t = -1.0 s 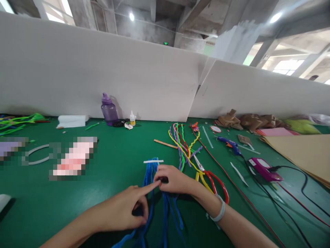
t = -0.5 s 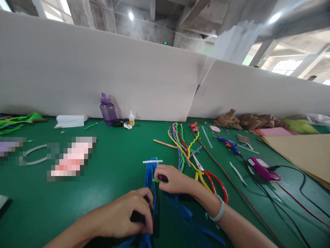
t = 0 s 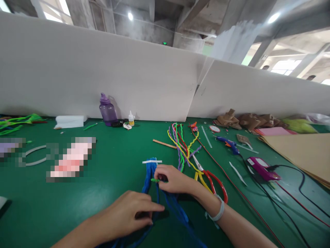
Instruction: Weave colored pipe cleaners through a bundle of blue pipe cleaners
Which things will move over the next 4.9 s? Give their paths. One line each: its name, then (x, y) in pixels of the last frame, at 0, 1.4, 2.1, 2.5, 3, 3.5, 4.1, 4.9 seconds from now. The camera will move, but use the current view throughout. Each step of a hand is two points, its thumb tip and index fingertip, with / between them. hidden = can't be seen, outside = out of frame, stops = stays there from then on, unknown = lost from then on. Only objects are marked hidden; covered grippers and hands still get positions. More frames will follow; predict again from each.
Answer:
green pipe cleaner: (155, 180) (156, 186) (156, 186) (156, 186) (156, 186) (156, 186) (156, 186) (151, 188)
left hand: (150, 221)/(166, 213) (148, 182)/(154, 168) (149, 187)/(152, 189) (154, 191)/(156, 170) (154, 190)/(157, 170) (153, 191)/(157, 170) (154, 191)/(154, 169) (143, 189)/(144, 192)
right hand: (162, 183)/(158, 183) (156, 171)/(155, 163) (165, 167)/(158, 164) (160, 169)/(154, 162) (163, 167)/(153, 161) (167, 168)/(158, 162) (169, 168)/(157, 162) (156, 184)/(153, 183)

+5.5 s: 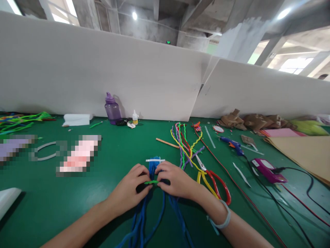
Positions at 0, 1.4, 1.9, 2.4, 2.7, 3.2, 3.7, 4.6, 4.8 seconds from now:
left hand: (151, 184)/(152, 186) (153, 201)/(154, 203) (144, 185)/(150, 186) (149, 185)/(154, 187) (148, 183)/(153, 184) (140, 187)/(147, 184) (140, 189)/(148, 194) (142, 187)/(147, 190) (141, 189)/(153, 190)
right hand: (158, 184)/(157, 185) (161, 182)/(156, 184) (162, 183)/(157, 186) (163, 181)/(153, 173) (158, 179)/(149, 179) (158, 181)/(156, 183) stops

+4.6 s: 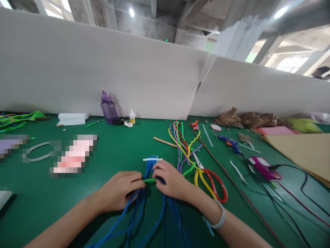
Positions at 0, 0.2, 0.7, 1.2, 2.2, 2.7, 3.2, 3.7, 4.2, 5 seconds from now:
left hand: (138, 187)/(144, 190) (137, 189)/(149, 190) (138, 191)/(140, 195) (137, 201)/(144, 203) (139, 194)/(140, 198) (144, 199)/(143, 202) (140, 186)/(144, 186) (143, 187)/(143, 189) (141, 189)/(151, 189) (140, 189)/(143, 192)
right hand: (158, 180)/(154, 182) (158, 180)/(154, 182) (157, 181)/(154, 182) (157, 180)/(153, 181) (157, 181)/(155, 182) (158, 181)/(154, 183) (159, 181)/(154, 183) (158, 181)/(154, 183) (158, 181)/(154, 182) (161, 177)/(151, 166)

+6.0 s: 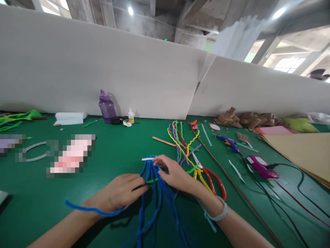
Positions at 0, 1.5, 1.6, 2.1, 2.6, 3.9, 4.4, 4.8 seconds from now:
green pipe cleaner: (153, 180) (147, 179) (147, 179) (147, 183) (149, 183) (151, 179) (149, 179) (146, 180)
left hand: (141, 190)/(149, 189) (146, 197)/(145, 201) (147, 199)/(146, 201) (139, 182)/(143, 178) (142, 187)/(143, 190) (142, 195)/(149, 192) (142, 182)/(144, 180) (139, 180)/(138, 185)
right hand: (161, 172)/(153, 161) (153, 180)/(152, 182) (152, 180)/(152, 182) (152, 183)/(152, 184) (152, 184)/(153, 184) (153, 182)/(145, 169) (153, 180)/(146, 177) (152, 182)/(149, 181)

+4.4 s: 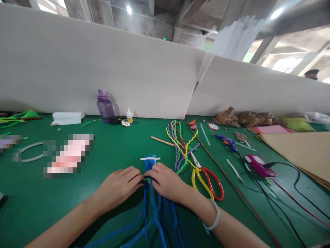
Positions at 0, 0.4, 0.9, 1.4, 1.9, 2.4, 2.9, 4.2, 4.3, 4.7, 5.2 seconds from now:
green pipe cleaner: (147, 179) (145, 180) (142, 179) (153, 180) (156, 180) (154, 180) (151, 180) (154, 181) stops
left hand: (141, 181)/(142, 180) (137, 180)/(136, 185) (121, 176)/(119, 180) (138, 180)/(142, 180) (144, 183)/(146, 182) (145, 189)/(145, 185) (147, 205)/(153, 189) (147, 198)/(152, 190) (146, 198)/(150, 190) (145, 201)/(147, 197) (142, 199)/(148, 200)
right hand: (151, 180)/(145, 177) (151, 181)/(148, 181) (151, 181)/(146, 181) (168, 172)/(166, 175) (170, 172)/(167, 173) (162, 188)/(163, 186) (161, 198)/(155, 198) (157, 231)/(165, 222) (157, 228)/(158, 218) (156, 226)/(149, 211) (154, 223)/(147, 211)

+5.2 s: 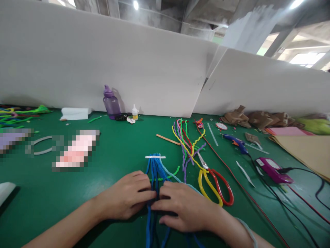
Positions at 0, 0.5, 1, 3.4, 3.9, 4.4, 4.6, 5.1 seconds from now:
bundle of blue pipe cleaners: (156, 188) (156, 188) (155, 189) (160, 194) (161, 194) (161, 193) (162, 192) (161, 190)
left hand: (147, 198)/(154, 200) (149, 198)/(149, 198) (150, 197)/(150, 197) (149, 201)/(161, 189) (149, 199)/(162, 188) (149, 200)/(165, 193) (149, 200)/(163, 194) (149, 201)/(162, 194)

